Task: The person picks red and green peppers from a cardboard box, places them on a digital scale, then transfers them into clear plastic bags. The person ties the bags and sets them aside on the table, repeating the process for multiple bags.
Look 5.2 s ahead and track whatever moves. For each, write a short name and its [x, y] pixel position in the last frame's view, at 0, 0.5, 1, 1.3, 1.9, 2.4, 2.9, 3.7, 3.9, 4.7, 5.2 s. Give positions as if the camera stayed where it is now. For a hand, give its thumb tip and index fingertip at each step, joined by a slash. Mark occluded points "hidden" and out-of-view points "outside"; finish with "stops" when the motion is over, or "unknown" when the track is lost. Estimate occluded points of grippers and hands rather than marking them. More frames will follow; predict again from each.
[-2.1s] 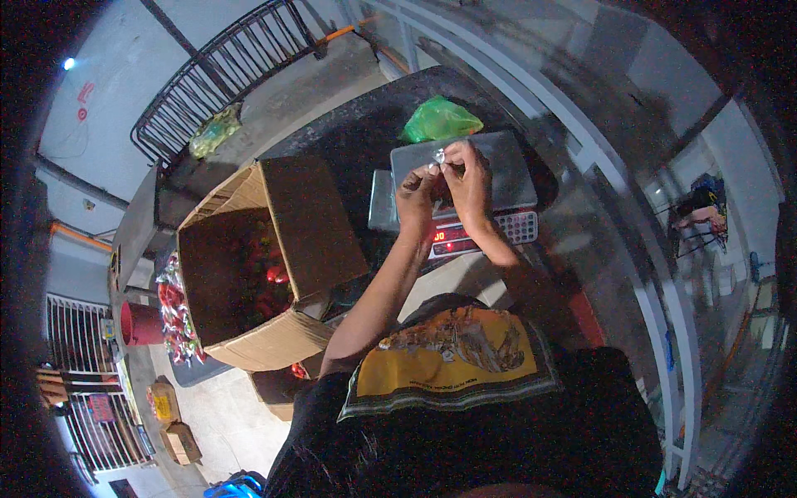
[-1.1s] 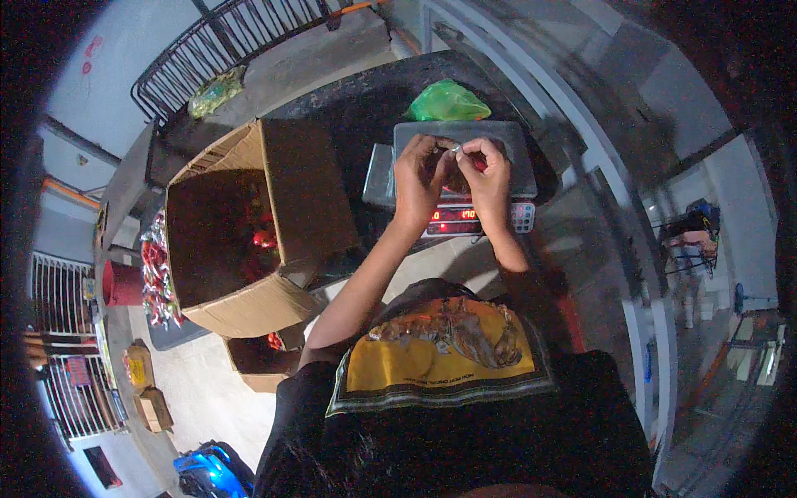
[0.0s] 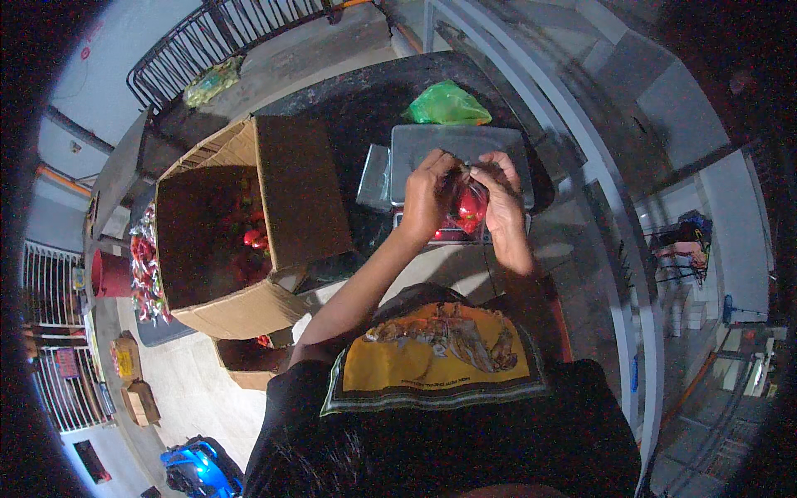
clear plastic bag of red peppers: [466, 204] [454, 193] [452, 200] [468, 203] [465, 216] [412, 241] [187, 291] [164, 263] [148, 237] [145, 264] hidden
left hand: [459, 176]/[458, 168] [457, 168]/[458, 153] [457, 188]/[459, 175] [470, 178]/[475, 174] [476, 185]/[479, 195] [415, 217]/[406, 186] [164, 300]/[179, 271] [171, 265]/[156, 257] [157, 237]/[142, 231] [148, 260]/[136, 251] [130, 267]/[123, 262]
right hand: [473, 169]/[482, 160] [465, 164]/[472, 165] [462, 171]/[469, 180] [485, 160]/[483, 173] [487, 161]/[487, 174] [388, 196]/[394, 194] [283, 217]/[289, 220] [272, 245]/[276, 243] [271, 245]/[275, 243] [278, 244]/[283, 241] [260, 248]/[265, 244]

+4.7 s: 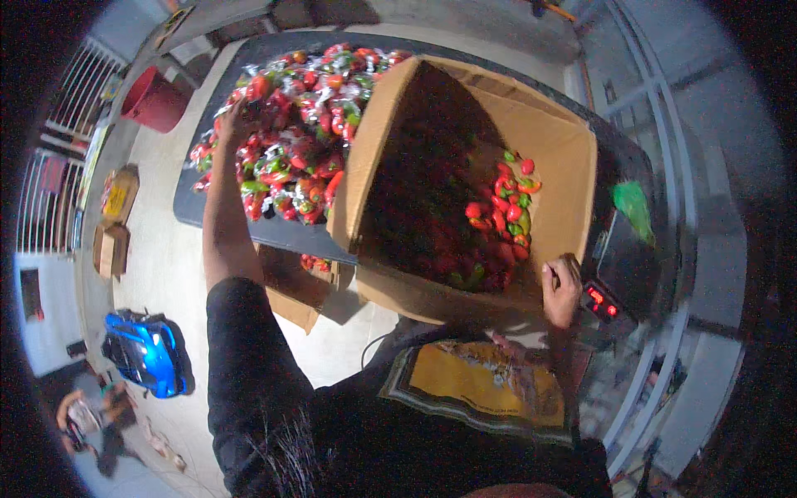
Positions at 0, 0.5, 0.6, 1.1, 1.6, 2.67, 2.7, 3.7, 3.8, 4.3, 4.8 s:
handful of red peppers: hidden hidden hidden hidden [494, 195] [552, 176] [546, 172] hidden hidden [514, 177] [510, 180]
small red pepper with green stem: hidden hidden hidden hidden hidden hidden hidden [416, 135] [389, 118] [312, 261] [308, 260]
left hand: [260, 114]/[250, 93] [267, 117]/[258, 103] [318, 150]/[315, 132] [381, 201]/[386, 190] [403, 200]/[406, 187] [449, 140]/[458, 144] [450, 136]/[461, 139] [401, 100]/[420, 106] [401, 106]/[411, 109] [330, 212]/[291, 205] [332, 185]/[300, 184]
right hand: [549, 268]/[553, 268] [527, 255]/[532, 254] [506, 232]/[511, 228] [393, 189]/[390, 182] [490, 208]/[492, 197] [557, 158]/[550, 155] [550, 153]/[543, 148] [440, 194]/[441, 184] [460, 190]/[460, 179] [508, 180]/[516, 167] [505, 184]/[514, 170]

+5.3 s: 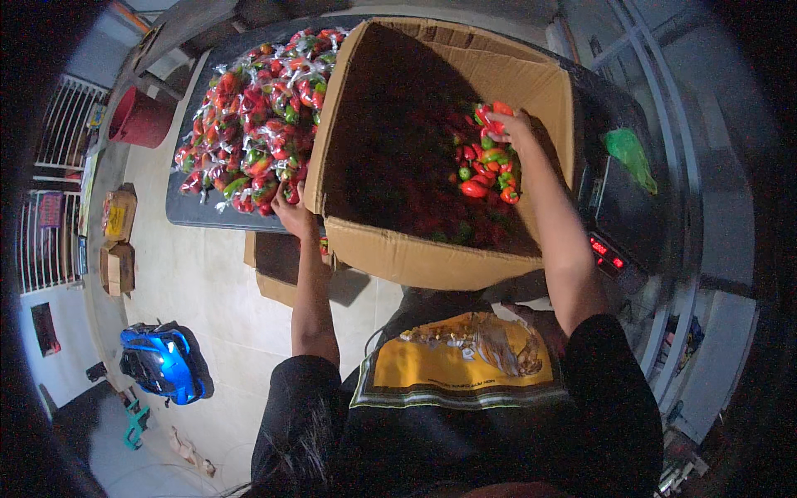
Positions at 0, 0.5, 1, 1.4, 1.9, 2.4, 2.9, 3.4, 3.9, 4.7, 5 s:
handful of red peppers: [498, 120] [436, 133] [441, 142] [445, 148] [514, 106] [518, 91] [497, 90] [499, 105] [496, 94] [543, 114] [598, 144]
small red pepper with green stem: [285, 245] [280, 245] [252, 235] [235, 230] [241, 200] [242, 187] [240, 207] [213, 208] [214, 228] [213, 230] [283, 222]
left hand: [301, 183]/[282, 184] [285, 230]/[283, 230] [268, 208]/[242, 215] [237, 209]/[224, 218] [240, 184]/[225, 200] [243, 172]/[227, 188] [242, 193]/[228, 203] [213, 198]/[202, 207] [211, 212]/[216, 220] [213, 213]/[218, 213] [210, 208]/[215, 208]
right hand: [487, 113]/[494, 110] [431, 147]/[433, 141] [414, 193]/[414, 184] [438, 156]/[439, 147] [506, 103]/[509, 95] [510, 88]/[514, 84] [490, 94]/[493, 87] [487, 108]/[491, 102] [487, 95]/[491, 87] [538, 111]/[539, 102] [600, 146]/[596, 134]

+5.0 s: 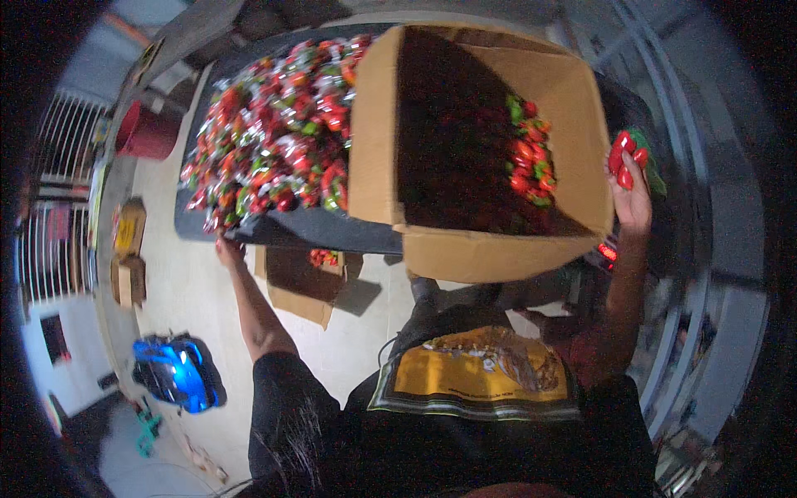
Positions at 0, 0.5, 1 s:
handful of red peppers: [625, 157] [665, 225] [669, 240]
small red pepper with green stem: [297, 241] [502, 232] [651, 234]
left hand: [219, 226]/[225, 224] [291, 189]/[305, 173] [651, 247]/[647, 224]
right hand: [628, 159]/[623, 146] [668, 222]/[659, 206] [663, 236]/[669, 231]

